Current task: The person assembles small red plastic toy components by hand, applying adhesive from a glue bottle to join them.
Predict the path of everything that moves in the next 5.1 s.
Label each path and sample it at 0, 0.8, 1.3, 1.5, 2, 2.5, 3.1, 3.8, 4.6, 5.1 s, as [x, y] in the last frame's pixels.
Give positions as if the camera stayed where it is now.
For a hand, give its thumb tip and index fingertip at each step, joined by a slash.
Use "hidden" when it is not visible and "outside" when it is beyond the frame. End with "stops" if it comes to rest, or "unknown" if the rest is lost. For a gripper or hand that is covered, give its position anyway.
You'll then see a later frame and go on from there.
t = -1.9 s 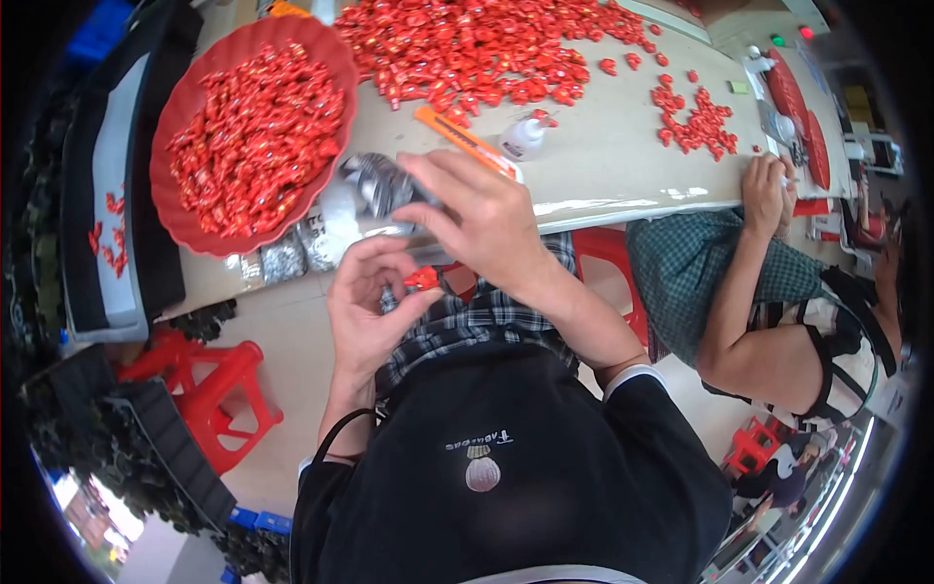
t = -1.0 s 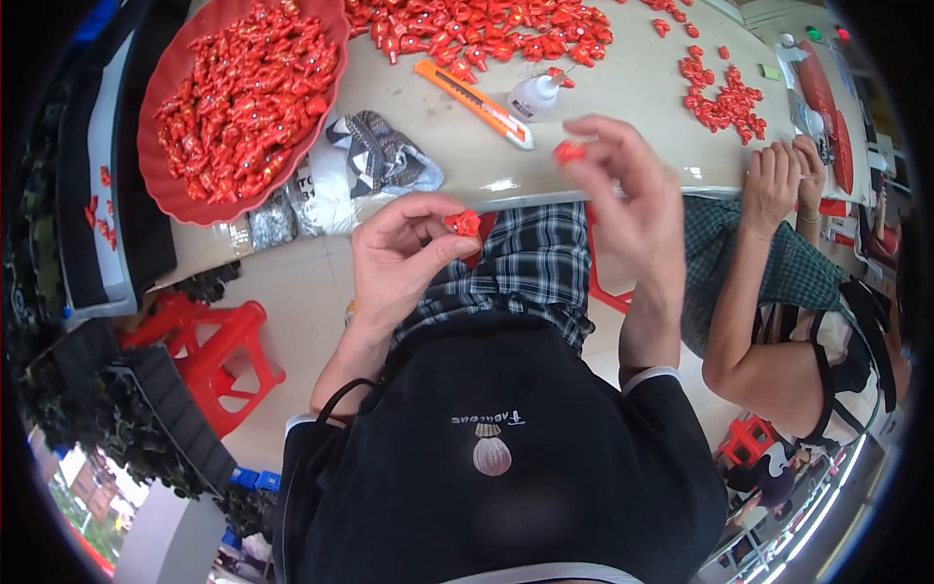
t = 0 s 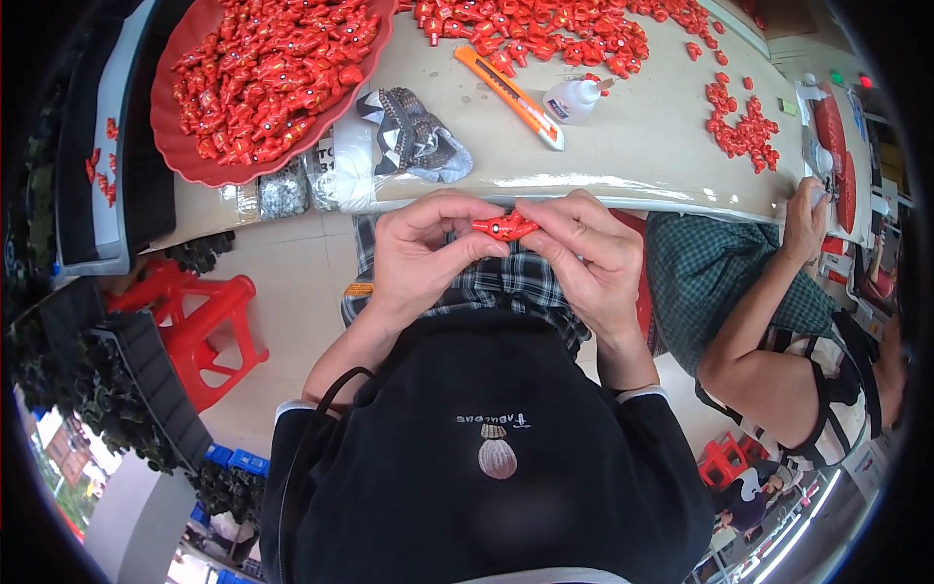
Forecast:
red plastic toy head piece: [492, 228] [488, 229] [489, 238] [488, 246] [487, 233] [485, 224] [484, 239] [482, 225] stops
red plastic toy body piece: [518, 225] [515, 231] [514, 242] [512, 253] [513, 239] [512, 228] [512, 244] [514, 232] stops
left hand: [498, 244]/[494, 208] [497, 239]/[494, 213] [500, 250]/[493, 220] [498, 259]/[494, 228] [495, 251]/[495, 224] [489, 233]/[489, 212] [489, 248]/[488, 222] [487, 237]/[483, 207] [486, 236]/[489, 218] [485, 235]/[484, 217]
right hand: [531, 239]/[526, 201] [514, 238]/[518, 205] [510, 251]/[518, 216] [506, 260]/[516, 228] [507, 245]/[514, 215] [513, 233]/[512, 204] [504, 252]/[511, 220] [510, 245]/[508, 206] [509, 250]/[510, 215] [507, 250]/[509, 216]

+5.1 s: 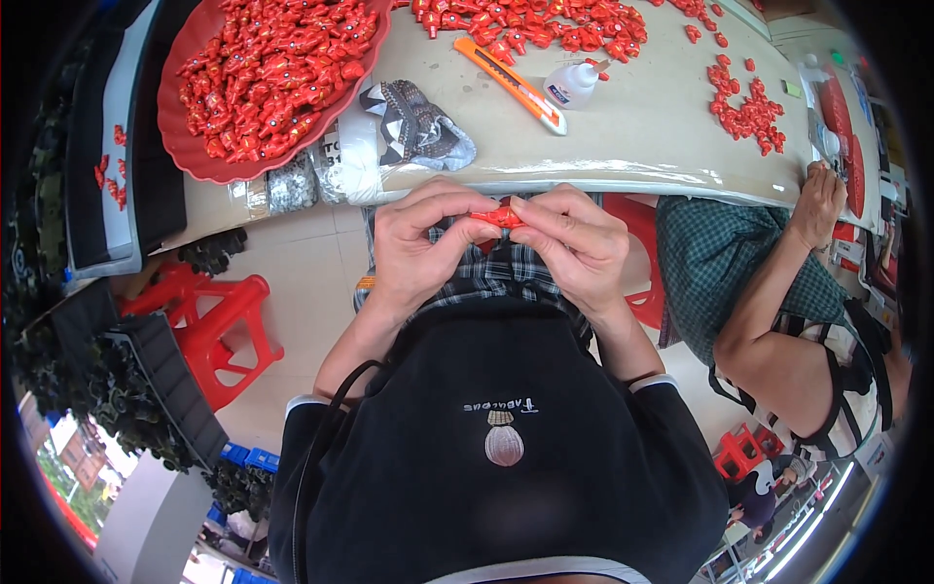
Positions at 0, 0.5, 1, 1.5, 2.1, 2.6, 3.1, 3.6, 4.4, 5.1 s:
red plastic toy head piece: [490, 218] [490, 216] [491, 213] [488, 201] [477, 184] [488, 195] [484, 193] [488, 193] [486, 193] [483, 183]
red plastic toy body piece: [511, 218] [511, 216] [512, 213] [514, 204] [506, 184] [513, 193] [509, 192] [511, 190] [505, 188] [508, 180]
left hand: [493, 223]/[490, 204] [492, 222]/[489, 203] [492, 220]/[489, 201] [488, 208]/[487, 183] [484, 199]/[479, 171] [491, 207]/[492, 179] [486, 204]/[488, 179] [491, 205]/[491, 177] [485, 199]/[487, 180] [483, 193]/[487, 169]
right hand: [515, 237]/[515, 202] [513, 236]/[515, 199] [515, 231]/[515, 196] [517, 225]/[517, 185] [579, 105]/[615, 66] [523, 200]/[517, 182] [522, 193]/[513, 181] [528, 189]/[518, 175] [516, 192]/[508, 177] [522, 181]/[508, 166]

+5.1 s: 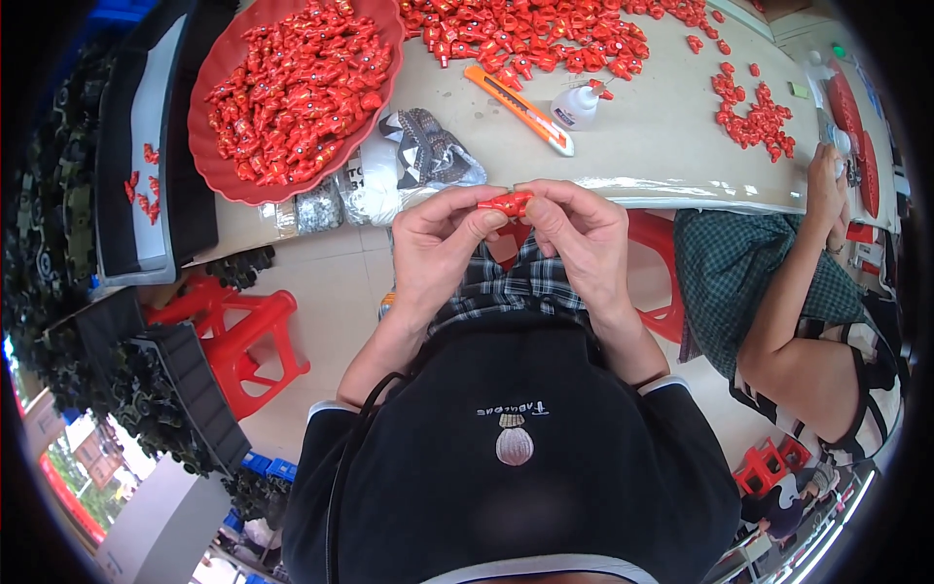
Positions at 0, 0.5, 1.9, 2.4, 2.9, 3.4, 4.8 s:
red plastic toy body piece: [520, 201] [514, 207] [494, 185] [494, 185] [493, 185] [493, 184] [489, 191]
small white glue bottle: [575, 107] [575, 107] [615, 163] [605, 228] [599, 226] [597, 224] [603, 120]
left hand: [497, 214]/[500, 191] [489, 209]/[496, 191] [487, 216]/[492, 167] [484, 217]/[490, 167] [481, 216]/[489, 168] [482, 215]/[490, 167] [481, 223]/[486, 179]
right hand: [532, 202]/[519, 187] [528, 203]/[513, 189] [599, 174]/[609, 135] [578, 243]/[583, 199] [575, 240]/[579, 200] [574, 236]/[577, 197] [609, 124]/[638, 100]

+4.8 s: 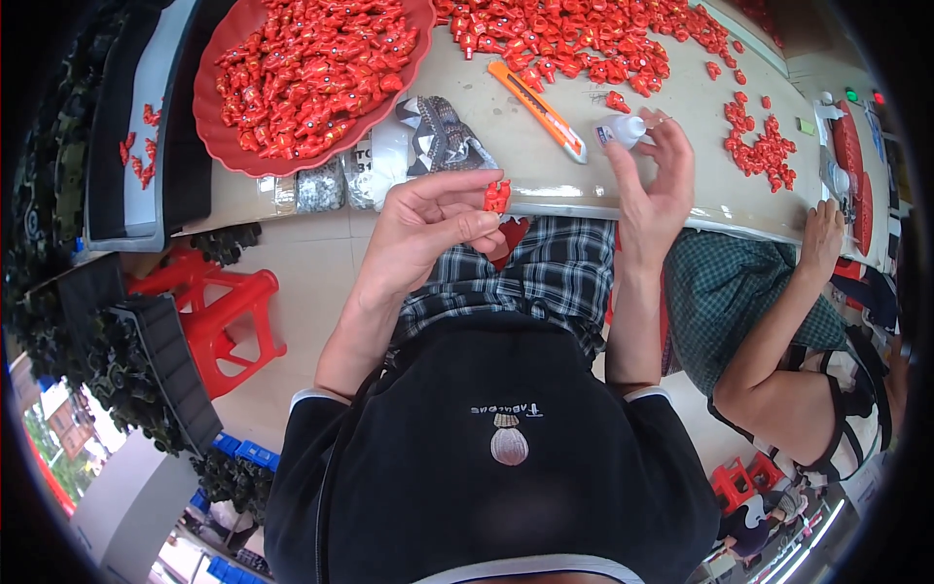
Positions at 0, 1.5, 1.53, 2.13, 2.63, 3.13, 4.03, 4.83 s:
red plastic toy head piece: [495, 203] [453, 210] [455, 211] [500, 237] [463, 188] [317, 102] hidden hidden
red plastic toy body piece: [499, 188] [451, 192] [453, 194] [507, 222] [491, 184] [342, 93] hidden hidden
small white glue bottle: [620, 133] [621, 132] [621, 132] [621, 132] [621, 132] [621, 132] [704, 164] [558, 165]
red plastic toy head piece: [617, 102] [617, 102] [617, 102] [617, 102] [617, 102] [617, 102] hidden [528, 202]
left hand: [488, 220]/[497, 176] [440, 226]/[449, 174] [442, 228]/[453, 176] [492, 243]/[498, 193] [462, 198]/[454, 173] [329, 107]/[313, 95] [614, 106]/[637, 95] [506, 205]/[517, 182]
right hand: [624, 137]/[654, 117] [508, 146]/[515, 101] [514, 151]/[520, 110] [528, 213]/[517, 192] [561, 214]/[557, 186] [619, 165]/[648, 133] [661, 163]/[680, 141] [545, 170]/[567, 127]

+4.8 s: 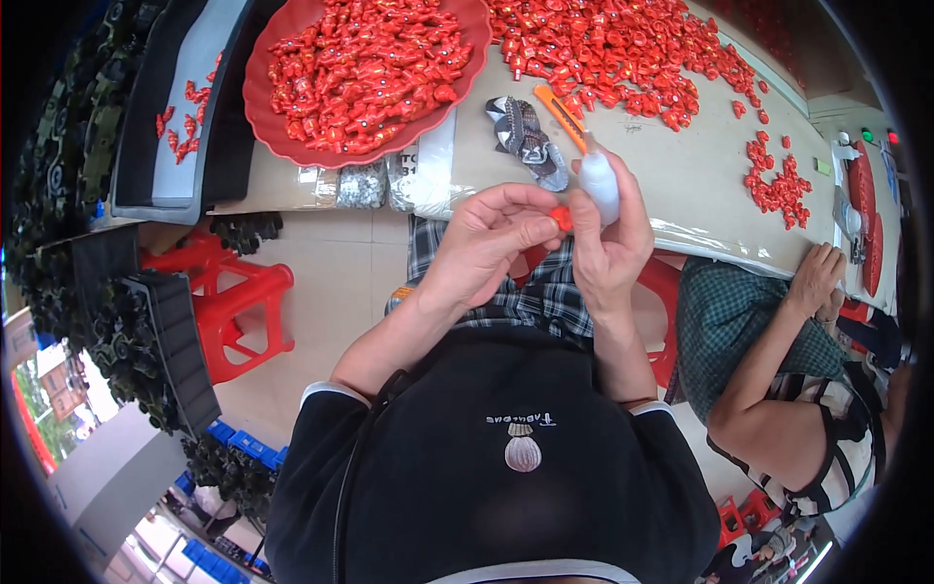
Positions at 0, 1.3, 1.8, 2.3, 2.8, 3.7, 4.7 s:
small white glue bottle: [598, 185] [632, 256] [617, 250] [614, 246] [613, 246] [619, 242] [621, 245]
red plastic toy head piece: [560, 219] [523, 208] [518, 207] stops
left hand: [540, 221]/[552, 200] [523, 223]/[525, 189] [522, 222]/[515, 190] [523, 222]/[521, 189] [524, 222]/[519, 192] [526, 221]/[518, 188] [520, 221]/[506, 190]
right hand: [578, 191]/[601, 153] [599, 272]/[619, 225] [588, 265]/[603, 227] [591, 257]/[600, 224] [591, 256]/[597, 223] [594, 251]/[605, 216] [598, 254]/[609, 219]

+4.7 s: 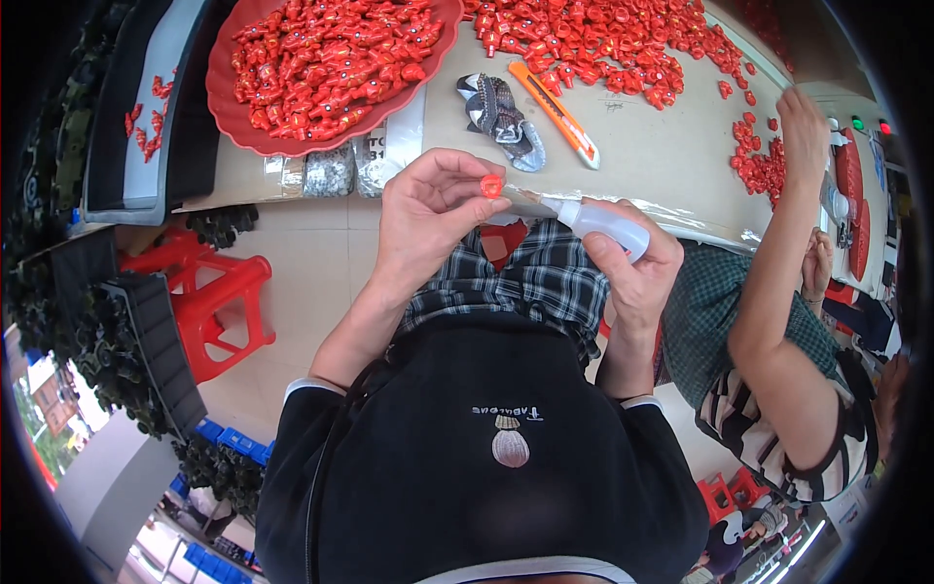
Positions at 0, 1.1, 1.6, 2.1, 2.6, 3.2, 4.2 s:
small white glue bottle: [606, 229] [598, 234] [621, 220] [605, 115] [595, 113] stops
red plastic toy head piece: [492, 185] [490, 182] [496, 186] [503, 198] [513, 211] [531, 227] [535, 240]
red plastic toy body piece: [724, 89] [724, 89] [724, 89] [724, 89] [726, 91] [573, 229] [562, 239]
left hand: [498, 204]/[482, 172] [495, 200]/[481, 171] [502, 202]/[489, 171] [510, 218]/[499, 186] [515, 233]/[509, 196] [531, 237]/[532, 206] [534, 253]/[539, 225]
right hand: [581, 238]/[592, 202] [571, 248]/[584, 210] [585, 233]/[598, 194] [588, 127]/[606, 101] [731, 99]/[733, 85] [579, 242]/[582, 215] [563, 251]/[569, 216]

